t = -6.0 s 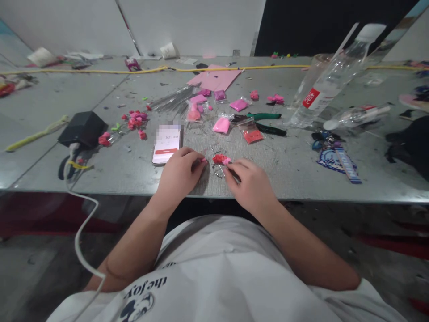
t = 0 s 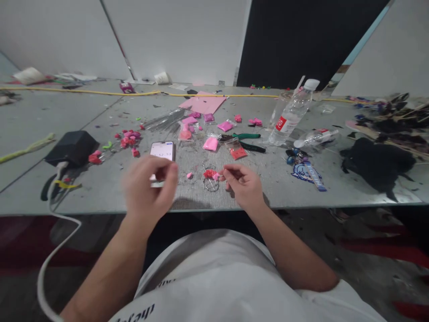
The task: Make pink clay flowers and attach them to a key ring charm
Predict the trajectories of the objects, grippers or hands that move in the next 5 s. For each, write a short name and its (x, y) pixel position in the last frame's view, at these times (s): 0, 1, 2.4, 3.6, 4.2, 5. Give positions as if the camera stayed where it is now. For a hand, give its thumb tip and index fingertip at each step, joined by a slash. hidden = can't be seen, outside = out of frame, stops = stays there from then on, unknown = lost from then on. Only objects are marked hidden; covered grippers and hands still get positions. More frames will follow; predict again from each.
small pink clay lump: (190, 175) (211, 185) (213, 183) (196, 173) (198, 176) (197, 177)
left hand: (181, 171)/(179, 164) (214, 185)/(214, 188) (213, 184)/(212, 188) (198, 174)/(196, 175) (200, 178)/(200, 176) (197, 179)/(200, 174)
right hand: (222, 170)/(223, 170) (213, 185)/(210, 182) (217, 179)/(218, 176) (217, 179)/(218, 176) (219, 177)/(219, 178) (220, 174)/(222, 174)

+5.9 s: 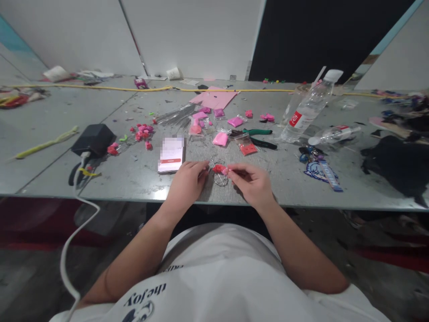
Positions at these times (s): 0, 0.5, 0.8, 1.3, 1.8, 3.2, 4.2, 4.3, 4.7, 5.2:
small pink clay lump: (205, 170) (204, 172) (206, 171) (217, 176) (217, 176) (216, 179) (216, 181) stops
left hand: (205, 171)/(210, 163) (206, 172)/(208, 173) (207, 173)/(209, 174) (218, 180)/(217, 174) (217, 179)/(214, 171) (218, 179)/(218, 174) (221, 184)/(217, 175) (220, 185)/(216, 177) (221, 186)/(218, 182) (221, 182)/(219, 178)
right hand: (226, 172)/(226, 170) (233, 167)/(233, 167) (244, 169)/(242, 173) (218, 175)/(216, 177) (217, 178)/(215, 177) (250, 177)/(239, 175) (232, 179)/(228, 178) (223, 184)/(220, 183) (221, 185)/(219, 190) (246, 165)/(245, 168)

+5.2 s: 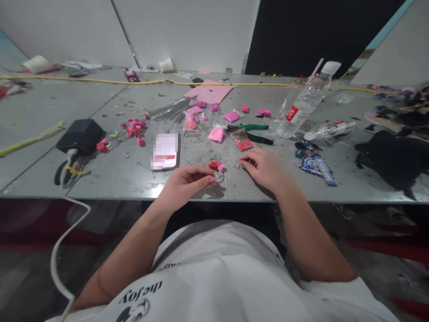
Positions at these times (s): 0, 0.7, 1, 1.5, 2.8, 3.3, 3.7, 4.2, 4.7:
right hand: (242, 161)/(241, 165) (243, 164)/(244, 164) (244, 162)/(241, 164) (241, 164)/(238, 167) (235, 164)/(239, 166) (231, 180)/(238, 174) (240, 161)/(242, 168) (223, 174)/(220, 171) (214, 178)/(212, 176)

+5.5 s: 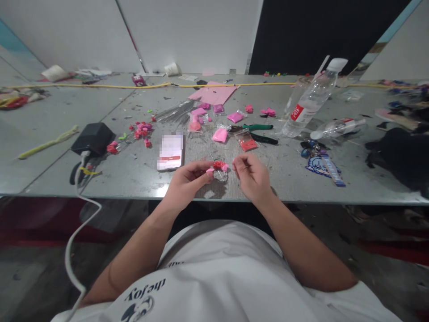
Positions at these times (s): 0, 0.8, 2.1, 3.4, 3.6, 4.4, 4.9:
small pink clay lump: (210, 171) (206, 164) (203, 159) stops
tiny pink clay petal: hidden hidden (222, 175) (272, 157) (267, 163) (251, 181) (249, 183)
left hand: (216, 174)/(215, 167) (207, 166)/(209, 161) (227, 175)/(220, 180) (238, 177)/(237, 176) (240, 172)/(235, 175) (245, 180)/(247, 177) (247, 183)/(251, 182)
right hand: (235, 160)/(232, 166) (227, 164)/(228, 166) (224, 178)/(221, 178) (270, 158)/(267, 165) (264, 163)/(262, 168) (246, 183)/(247, 179) (245, 183)/(246, 180)

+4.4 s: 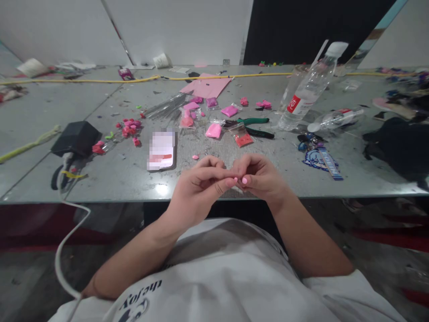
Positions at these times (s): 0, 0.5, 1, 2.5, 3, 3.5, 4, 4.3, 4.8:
small pink clay lump: (195, 157) (195, 157) (195, 157) (195, 157) (195, 157) (197, 158) (199, 164) (200, 165) (200, 170)
tiny pink clay petal: (245, 181) (243, 182) (238, 182) (198, 174) (194, 182) stops
left hand: (239, 180)/(240, 177) (240, 182)/(245, 181) (235, 183)/(242, 177) (195, 177)/(202, 174) (190, 167)/(197, 163) (197, 159)/(201, 157) (198, 165)/(200, 166) (201, 166)/(200, 163) (202, 171)/(198, 171)
right hand: (240, 182)/(242, 178) (238, 183)/(240, 179) (234, 184)/(238, 179) (236, 171)/(242, 173) (231, 169)/(237, 173) (227, 164)/(230, 169) (198, 167)/(198, 166) (202, 168)/(200, 171) (203, 171)/(205, 176)

